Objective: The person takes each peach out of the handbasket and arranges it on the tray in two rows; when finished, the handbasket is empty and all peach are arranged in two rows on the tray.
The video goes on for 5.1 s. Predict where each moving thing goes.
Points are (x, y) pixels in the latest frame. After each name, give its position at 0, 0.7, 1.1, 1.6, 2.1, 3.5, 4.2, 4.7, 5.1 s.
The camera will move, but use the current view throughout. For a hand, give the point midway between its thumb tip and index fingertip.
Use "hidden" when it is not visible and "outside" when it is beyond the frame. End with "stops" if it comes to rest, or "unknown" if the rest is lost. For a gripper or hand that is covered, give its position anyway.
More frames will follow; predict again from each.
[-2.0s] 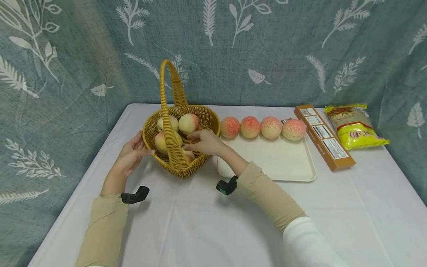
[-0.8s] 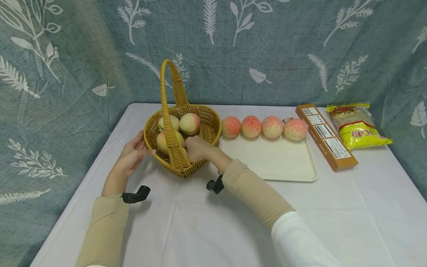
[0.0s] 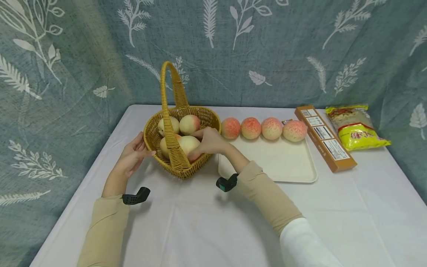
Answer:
pale peach with pink blush: (189, 148) (205, 135) (217, 132) (231, 132) (235, 142) (229, 146) stops
right hand: (181, 145) (199, 132) (210, 131) (225, 131) (230, 139) (223, 142) (226, 136) (221, 129) (203, 127)

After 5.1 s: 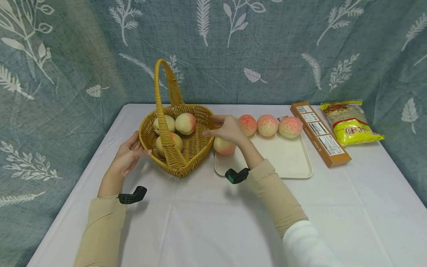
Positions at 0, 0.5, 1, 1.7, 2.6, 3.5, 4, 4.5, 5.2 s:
yellow peach with red blush: (169, 145) (169, 145) (169, 145) (169, 145) hidden (176, 136) (184, 130) (199, 127) (234, 128)
right hand: (199, 125) (178, 131) (172, 141) (167, 144) unknown

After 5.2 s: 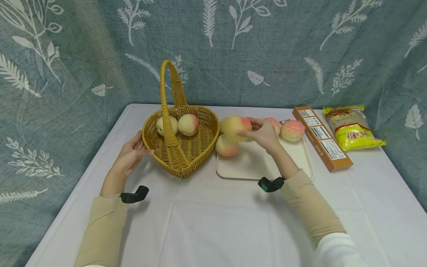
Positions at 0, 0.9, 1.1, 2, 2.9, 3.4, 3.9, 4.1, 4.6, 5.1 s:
yellow peach with red blush: (236, 129) (252, 143) stops
right hand: (234, 125) (247, 140) (247, 141) (244, 141) (247, 132) (235, 125) (212, 121) (204, 119) (192, 117) (188, 118)

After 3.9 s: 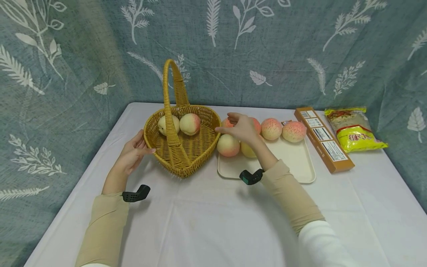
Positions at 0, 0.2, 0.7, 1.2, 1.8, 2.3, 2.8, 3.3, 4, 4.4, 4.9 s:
pale peach with pink blush: (190, 124) (190, 124) (190, 124) (190, 124) (190, 124) (190, 124) (190, 125) (190, 125) (188, 131) stops
right hand: (214, 121) (206, 119) (194, 117) (190, 118) (187, 124) (184, 125) (183, 125) (182, 121) (181, 125) (182, 127) (183, 132)

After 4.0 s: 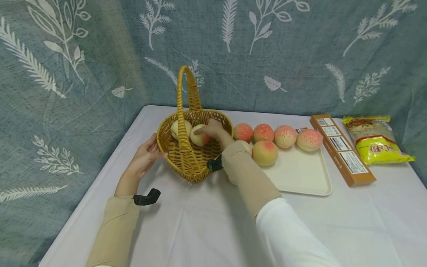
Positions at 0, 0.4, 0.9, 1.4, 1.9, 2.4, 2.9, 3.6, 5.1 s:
pale peach with pink blush: (200, 135) (199, 137) (201, 136) (203, 131) (206, 129) (221, 135) (237, 135) (287, 144) (293, 156)
right hand: (193, 128) (194, 131) (195, 135) (194, 127) (198, 125) (211, 131) (229, 132) (277, 139) (281, 152)

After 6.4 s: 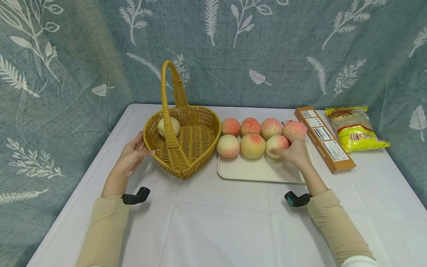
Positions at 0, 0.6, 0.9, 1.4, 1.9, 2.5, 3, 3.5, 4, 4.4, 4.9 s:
right hand: (267, 143) (270, 132) (258, 123) (221, 119) (196, 119) (187, 116) (178, 118) (168, 117) (167, 118) (163, 126) (161, 130)

